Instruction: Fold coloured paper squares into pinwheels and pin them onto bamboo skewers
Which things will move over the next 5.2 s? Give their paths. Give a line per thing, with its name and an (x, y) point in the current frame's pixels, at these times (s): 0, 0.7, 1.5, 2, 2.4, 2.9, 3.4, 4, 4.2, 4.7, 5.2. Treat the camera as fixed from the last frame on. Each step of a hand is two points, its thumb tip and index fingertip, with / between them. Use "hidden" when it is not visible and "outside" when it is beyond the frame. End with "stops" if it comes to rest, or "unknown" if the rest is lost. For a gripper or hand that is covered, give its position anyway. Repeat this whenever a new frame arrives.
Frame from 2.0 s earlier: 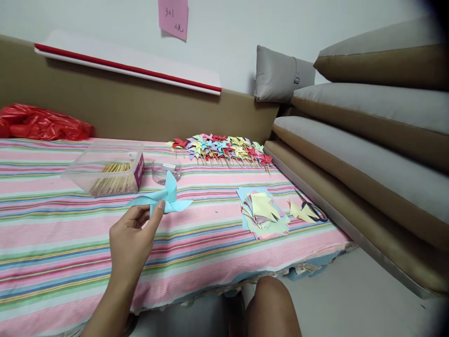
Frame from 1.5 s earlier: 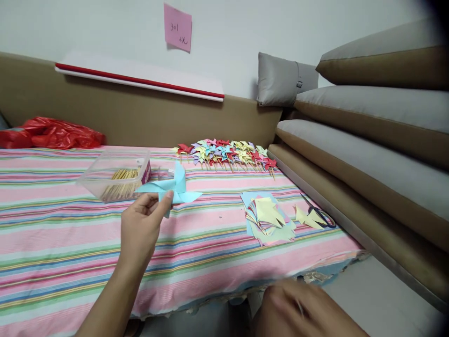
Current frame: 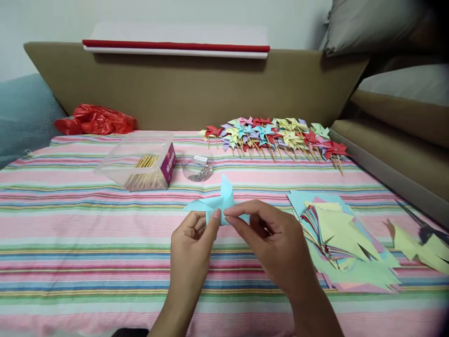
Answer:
light blue paper pinwheel: (220, 208) (227, 212) (232, 215) (235, 217) (236, 218) (238, 218) (238, 218) (238, 218) (238, 218) (237, 219) (239, 238)
small metal pin: hidden (231, 218) (235, 223) (239, 223) (239, 222) (239, 222) (239, 222) hidden hidden hidden hidden
left hand: (221, 212)/(218, 226) (228, 217)/(218, 237) (230, 221)/(227, 241) (235, 228)/(241, 226) (236, 227)/(239, 222) (237, 227)/(239, 224) (236, 227)/(238, 229) (233, 228)/(238, 219) (232, 225)/(237, 220) (228, 226)/(236, 222) (217, 242)/(234, 235)
right hand: (229, 219)/(227, 222) (243, 220)/(235, 224) (247, 223)/(238, 227) (248, 222)/(242, 229) (247, 221)/(243, 226) (245, 222)/(241, 214) (244, 223)/(242, 225) (240, 222)/(240, 224) (239, 221)/(236, 218) (238, 217)/(238, 221) (242, 232)/(239, 230)

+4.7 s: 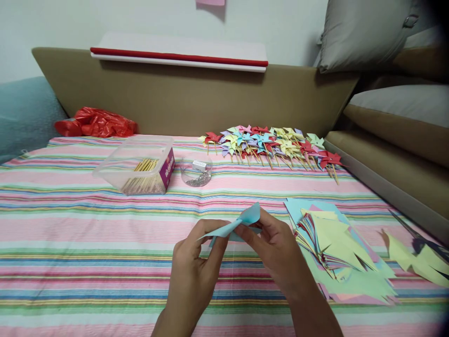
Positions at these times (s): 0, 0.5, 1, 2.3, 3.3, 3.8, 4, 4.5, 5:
light blue paper pinwheel: (235, 226) (237, 245) (236, 243) (231, 222) hidden hidden (227, 232) (210, 241) (203, 237)
left hand: (226, 233)/(234, 228) (215, 249)/(232, 241) (216, 244)/(233, 236) (221, 223)/(227, 224) unknown
right hand: (236, 224)/(235, 228) (240, 238)/(237, 236) (240, 238)/(236, 237) (233, 219)/(231, 226) unknown

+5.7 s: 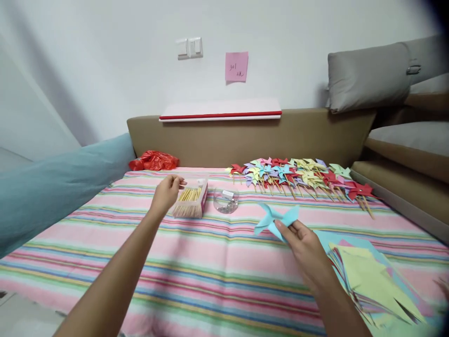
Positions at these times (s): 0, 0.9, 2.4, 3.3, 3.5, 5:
light blue paper pinwheel: (274, 221) (265, 224) (277, 220) (254, 230) (254, 231) (251, 248)
bamboo skewer: hidden hidden (241, 222) (252, 225) (255, 229) (250, 241)
left hand: (184, 180)/(186, 185) (187, 197)/(184, 194) (243, 223)/(243, 227) (250, 234)/(251, 235) (252, 237)/(254, 239) (246, 246)/(243, 246)
right hand: (276, 222)/(272, 219) (267, 225)/(263, 226) (280, 224)/(278, 222) (263, 239)/(259, 233) (264, 239)/(260, 235) (258, 248)/(257, 245)

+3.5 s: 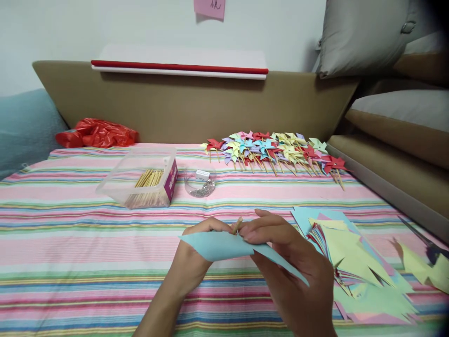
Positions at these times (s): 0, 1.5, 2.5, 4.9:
light blue paper pinwheel: (237, 245) (230, 269) (228, 263) (202, 143)
bamboo skewer: (236, 227) (228, 247) (229, 248) (206, 153)
left hand: (232, 237)/(233, 238) (223, 249)/(218, 252) (217, 254)/(213, 262) unknown
right hand: (250, 243)/(247, 244) (242, 260)/(242, 265) (240, 256)/(244, 258) (208, 161)/(211, 160)

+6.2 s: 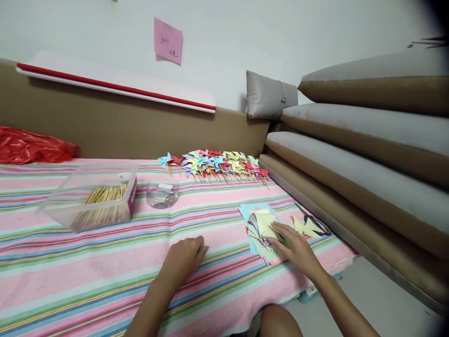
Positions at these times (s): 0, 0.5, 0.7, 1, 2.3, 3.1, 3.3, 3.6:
yellow paper square: (267, 224) (268, 225) (267, 223) (267, 222) (198, 222) (199, 222) (201, 224) (198, 223)
left hand: (205, 245)/(201, 254) (220, 254)/(213, 264) (222, 257)/(215, 266) (222, 260)/(215, 267) (197, 216)/(198, 211) (194, 216)/(194, 214) (197, 218)/(196, 216) (194, 221)/(194, 217)
right hand: (271, 240)/(270, 227) (271, 236)/(267, 231) (272, 235)/(266, 231) (274, 230)/(268, 230) (205, 212)/(201, 210) unknown

